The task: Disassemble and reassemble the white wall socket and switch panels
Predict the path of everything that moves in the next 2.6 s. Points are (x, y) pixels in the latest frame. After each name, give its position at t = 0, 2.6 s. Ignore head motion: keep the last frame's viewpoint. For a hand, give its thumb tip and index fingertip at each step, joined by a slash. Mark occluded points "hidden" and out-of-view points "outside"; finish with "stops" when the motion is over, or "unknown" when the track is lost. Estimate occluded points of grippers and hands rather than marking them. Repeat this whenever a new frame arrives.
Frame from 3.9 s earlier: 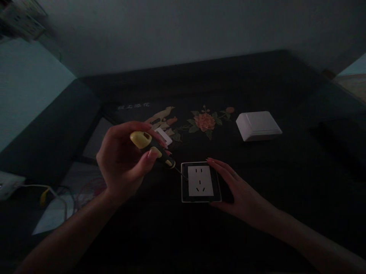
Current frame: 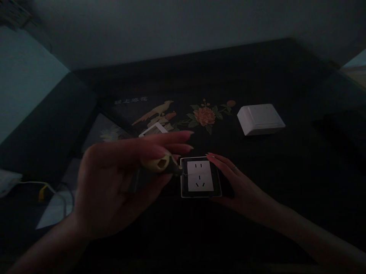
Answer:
yellow and black screwdriver: (166, 165) (174, 161)
left hand: (165, 167)/(178, 158) (175, 165)/(189, 146)

